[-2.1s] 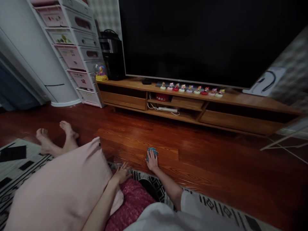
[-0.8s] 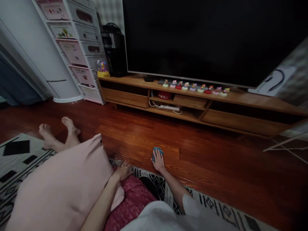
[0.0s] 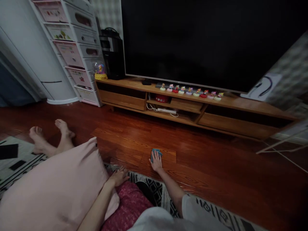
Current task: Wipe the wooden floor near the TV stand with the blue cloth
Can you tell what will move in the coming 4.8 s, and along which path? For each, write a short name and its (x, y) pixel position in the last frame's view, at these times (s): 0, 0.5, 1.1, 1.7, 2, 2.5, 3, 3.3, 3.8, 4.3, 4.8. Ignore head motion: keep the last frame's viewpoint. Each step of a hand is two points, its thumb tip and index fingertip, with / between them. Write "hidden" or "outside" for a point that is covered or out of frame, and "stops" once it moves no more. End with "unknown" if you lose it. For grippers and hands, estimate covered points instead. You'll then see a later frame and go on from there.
blue cloth: (156, 155) (155, 167) (151, 169) (149, 158) (151, 170) (149, 156) (146, 154) (144, 160) (145, 153) (151, 168) (153, 164)
right hand: (150, 159)/(152, 152) (150, 174)/(150, 165) (146, 178)/(146, 167) (143, 164)/(143, 156) (146, 180)/(146, 169) (142, 162)/(143, 155) (141, 159)/(141, 152) (139, 169)/(139, 160) (140, 158)/(140, 150) (147, 175)/(146, 165) (149, 170)/(149, 161)

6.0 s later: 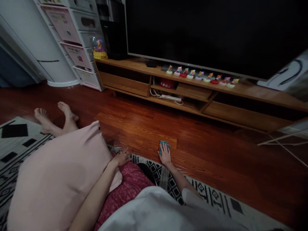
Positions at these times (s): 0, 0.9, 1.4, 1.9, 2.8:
blue cloth: (164, 147) (163, 141) (170, 154) (167, 135) (160, 133)
right hand: (159, 152)/(160, 144) (158, 144)/(160, 138) (166, 161)/(165, 152) (162, 136)/(164, 131) (154, 134)/(156, 129)

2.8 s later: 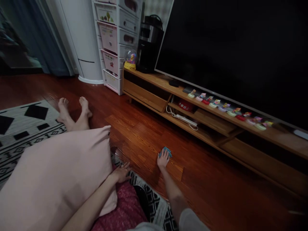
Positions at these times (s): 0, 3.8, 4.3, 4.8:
blue cloth: (165, 154) (145, 167) (148, 158) (147, 172)
right hand: (159, 153)/(162, 148) (137, 176)/(138, 165) (141, 162)/(143, 154) (141, 181)/(141, 170)

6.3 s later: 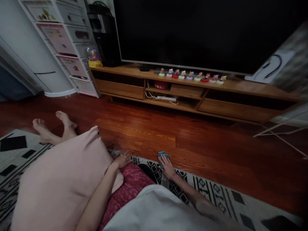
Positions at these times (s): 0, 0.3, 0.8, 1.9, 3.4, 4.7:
blue cloth: (164, 158) (170, 148) (169, 157) (182, 143) (156, 153) (145, 146)
right hand: (159, 165)/(158, 157) (164, 151)/(166, 145) (164, 162)/(163, 154) (176, 145)/(178, 140) (152, 158)/(151, 150) (142, 153)/(140, 146)

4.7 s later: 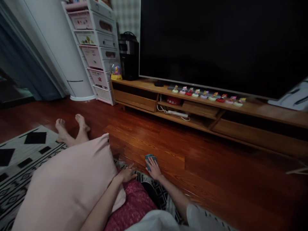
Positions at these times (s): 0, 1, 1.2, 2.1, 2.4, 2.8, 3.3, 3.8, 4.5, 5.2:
blue cloth: (151, 161) (156, 171) (154, 157) (169, 158) (160, 173) (179, 161) (166, 172) (166, 150) (172, 150) (164, 155)
right hand: (146, 169)/(145, 161) (152, 181)/(149, 171) (148, 163)/(148, 156) (163, 160)/(165, 154) (155, 183)/(154, 172) (173, 162)/(176, 156) (164, 181)/(161, 171) (160, 152)/(162, 147) (167, 153)/(169, 147) (159, 159)/(160, 152)

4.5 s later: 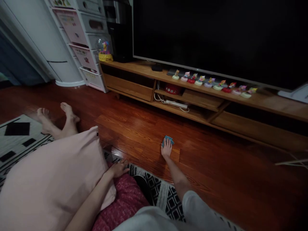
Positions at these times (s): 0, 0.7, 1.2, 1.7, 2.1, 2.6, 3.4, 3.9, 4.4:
blue cloth: (167, 142) (159, 147) (159, 166) (159, 153) (174, 157) (142, 148) (169, 155) (164, 151) (164, 163)
right hand: (162, 144)/(165, 138) (154, 150)/(154, 143) (156, 174)/(154, 165) (152, 158)/(153, 151) (169, 162)/(168, 154) (139, 157)/(138, 147) (163, 159)/(164, 151) (161, 156)/(161, 148) (157, 167)/(159, 158)

